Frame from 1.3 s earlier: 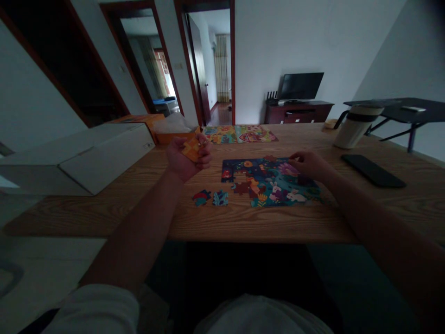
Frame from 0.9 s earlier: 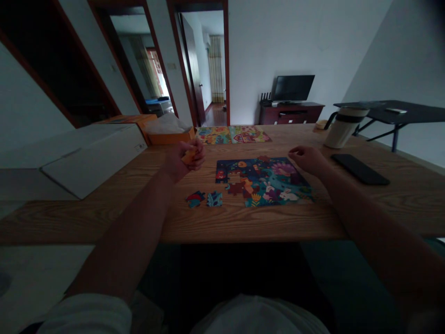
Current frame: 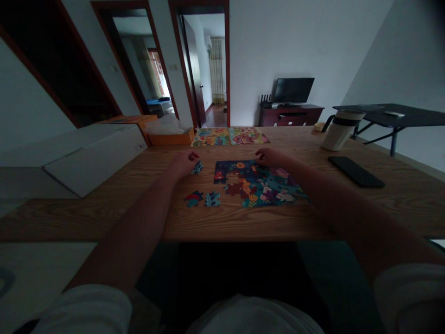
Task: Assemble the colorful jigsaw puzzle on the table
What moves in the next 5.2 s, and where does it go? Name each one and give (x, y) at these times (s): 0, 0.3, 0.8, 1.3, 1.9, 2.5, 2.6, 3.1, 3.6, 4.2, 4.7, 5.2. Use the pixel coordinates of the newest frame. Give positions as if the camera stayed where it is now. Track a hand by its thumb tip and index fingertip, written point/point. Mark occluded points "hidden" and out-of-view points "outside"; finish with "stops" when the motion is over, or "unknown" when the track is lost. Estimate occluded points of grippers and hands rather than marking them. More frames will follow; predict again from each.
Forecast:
dark brown puzzle piece: (261, 161) (263, 160) (232, 179) (240, 179) (262, 179) (262, 170) (273, 164) (333, 172) (353, 198) (339, 198) (236, 161) (221, 176)
right hand: (257, 162)/(255, 156) (262, 159)/(259, 155) (241, 184)/(235, 178) (245, 189)/(235, 178) (264, 191)/(260, 188) (268, 182)/(257, 172) (267, 171)/(260, 165) (330, 167)/(334, 163) (353, 194)/(350, 182) (343, 197)/(345, 188) (237, 163)/(233, 160) (223, 174)/(222, 177)

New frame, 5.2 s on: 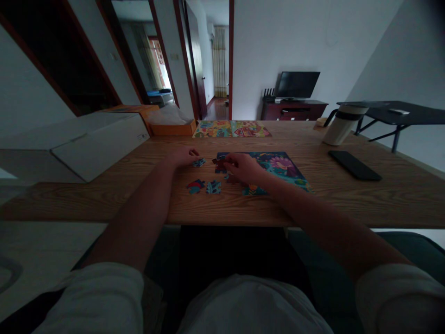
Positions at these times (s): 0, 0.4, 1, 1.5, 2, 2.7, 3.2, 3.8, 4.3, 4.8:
teal leaf-pattern edge puzzle piece: (200, 162) (200, 162) (200, 162) (205, 164) (204, 161) (230, 163) (230, 169) stops
dark brown puzzle piece: (221, 164) (221, 167) (229, 178) (251, 154) (257, 163) (257, 164) (248, 174) (234, 185) stops
left hand: (200, 158)/(198, 158) (200, 158)/(198, 158) (200, 160)/(199, 158) (205, 170)/(208, 159) (203, 166)/(204, 159) (225, 163)/(231, 163) (220, 173)/(223, 169) (219, 195)/(222, 190) (215, 193)/(218, 189) (198, 192)/(197, 188)
right hand: (224, 163)/(223, 167) (225, 169)/(222, 173) (233, 184)/(231, 186) (252, 158)/(248, 148) (259, 162)/(259, 158) (256, 165)/(259, 163) (248, 174)/(249, 175) (233, 189)/(233, 191) (229, 187)/(234, 188) (230, 177)/(236, 178)

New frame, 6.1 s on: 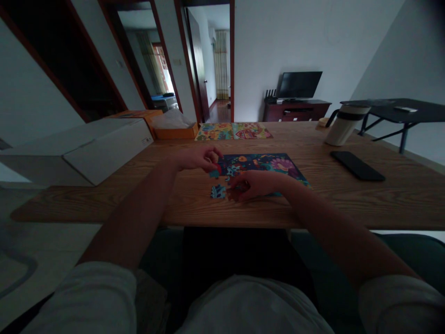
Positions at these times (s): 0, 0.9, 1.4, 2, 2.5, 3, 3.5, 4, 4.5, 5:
teal leaf-pattern edge puzzle piece: (232, 171) (232, 171) (232, 171) (232, 171) (230, 172) (222, 178) stops
dark brown puzzle piece: (236, 191) (236, 195) (237, 200) (254, 162) (255, 164) (256, 165) (256, 164) (256, 164) hidden hidden
red and blue puzzle piece: (215, 170) (214, 161) (214, 161) (206, 160) (199, 160) stops
left hand: (216, 173)/(221, 163) (213, 164)/(213, 158) (212, 163)/(213, 158) (217, 166)/(216, 154) (229, 176)/(232, 165) (217, 184)/(224, 174) (217, 185)/(223, 176) (225, 186)/(225, 177) (217, 187)/(224, 179) (216, 186)/(222, 177)
right hand: (240, 203)/(230, 199) (239, 209)/(235, 199) (241, 213)/(235, 202) (253, 165)/(249, 161) (252, 167)/(250, 165) (253, 168)/(251, 165) (253, 168)/(251, 166) (253, 168)/(251, 165) (227, 193)/(232, 192) (222, 200)/(225, 191)

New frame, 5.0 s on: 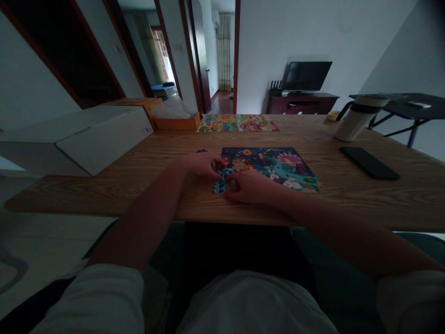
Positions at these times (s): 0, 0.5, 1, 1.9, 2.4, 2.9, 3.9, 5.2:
teal leaf-pattern corner puzzle piece: (220, 186) (220, 197) stops
left hand: (219, 180)/(225, 170) (221, 180)/(226, 172) (222, 179)/(225, 169) (221, 177)/(224, 173) (220, 173)/(224, 170) (218, 168)/(222, 169) (220, 168)/(222, 169) (222, 180)/(224, 174)
right hand: (226, 194)/(229, 185) (234, 188)/(235, 190) (234, 180)/(232, 177) (231, 178)/(235, 178) (232, 178)/(234, 176) (229, 178)/(224, 171) (228, 179)/(231, 172) (231, 176)/(236, 176)

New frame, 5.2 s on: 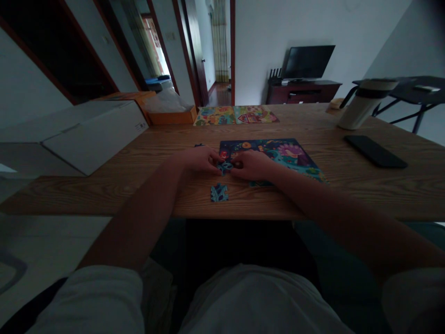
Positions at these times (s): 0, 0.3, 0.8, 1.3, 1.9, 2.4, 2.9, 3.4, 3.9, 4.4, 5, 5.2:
right hand: (230, 170)/(236, 171) (230, 171)/(238, 173) (230, 173)/(236, 172) (243, 163)/(239, 158) (246, 175)/(234, 168) (245, 173)/(233, 167) (245, 173)/(233, 167) (244, 173)/(232, 168) (244, 170)/(234, 169) (236, 176)/(234, 165) (235, 170)/(236, 166) (235, 171)/(236, 167)

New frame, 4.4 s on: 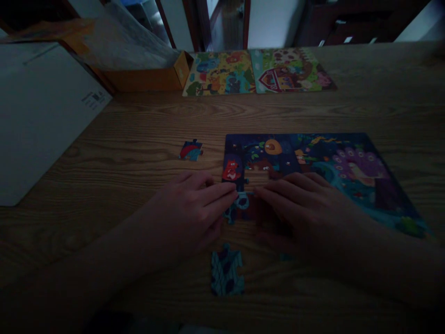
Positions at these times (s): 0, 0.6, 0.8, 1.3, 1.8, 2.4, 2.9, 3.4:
reddish-brown puzzle piece: (260, 210) (258, 208) (257, 207) (258, 202) (258, 196) (288, 179) hidden hidden
left hand: (222, 212)/(241, 199) (221, 217)/(242, 206) (231, 223)/(242, 204) (234, 217)/(246, 196) (234, 216)/(241, 200) (225, 219)/(235, 203) (224, 212)/(237, 201) (223, 213)/(240, 200)
right hand: (259, 226)/(253, 199) (256, 210)/(257, 197) (255, 210)/(256, 198) (248, 215)/(253, 198) (254, 209)/(245, 192) (294, 174)/(284, 178) (265, 213)/(246, 203) (263, 215)/(251, 206)

